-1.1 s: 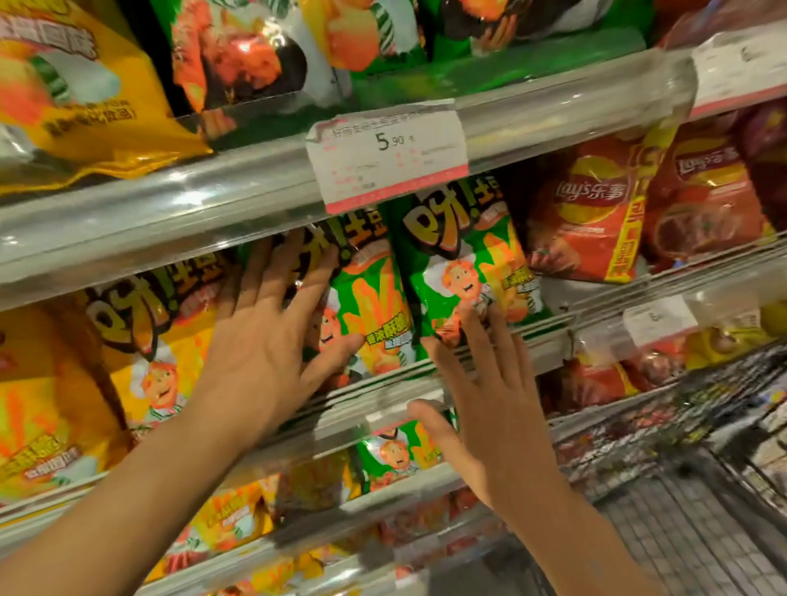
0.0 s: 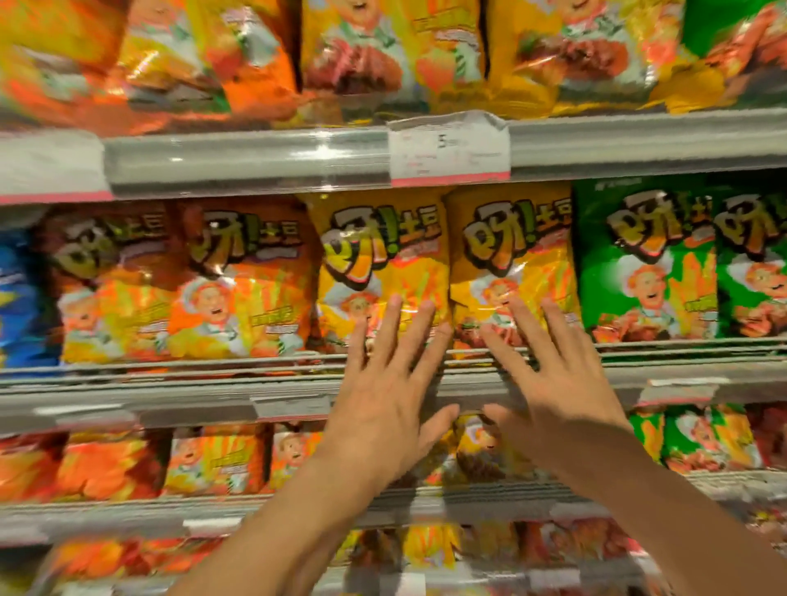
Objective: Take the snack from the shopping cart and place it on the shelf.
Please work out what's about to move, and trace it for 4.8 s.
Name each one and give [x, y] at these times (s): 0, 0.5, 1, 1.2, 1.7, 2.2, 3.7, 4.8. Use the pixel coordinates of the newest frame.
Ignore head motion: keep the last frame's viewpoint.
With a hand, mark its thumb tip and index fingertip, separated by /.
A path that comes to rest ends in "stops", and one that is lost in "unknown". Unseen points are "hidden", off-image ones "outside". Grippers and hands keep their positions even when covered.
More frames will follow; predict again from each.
orange potato snack bag: [113, 289] [113, 289] [113, 289] [113, 289] [148, 287] [129, 284] [177, 316] hidden
left hand: [455, 401]/[438, 322] [437, 391]/[438, 327] [143, 387]/[139, 328] [111, 406]/[114, 335] [125, 426]/[119, 343] outside [140, 550]/[152, 490] [450, 533]/[429, 468]
right hand: [484, 411]/[486, 322] [479, 409]/[489, 324] [241, 401]/[266, 342] [74, 342]/[92, 295] [48, 289]/[108, 248] [36, 292]/[26, 239] [189, 549]/[190, 495] [495, 506]/[504, 440]

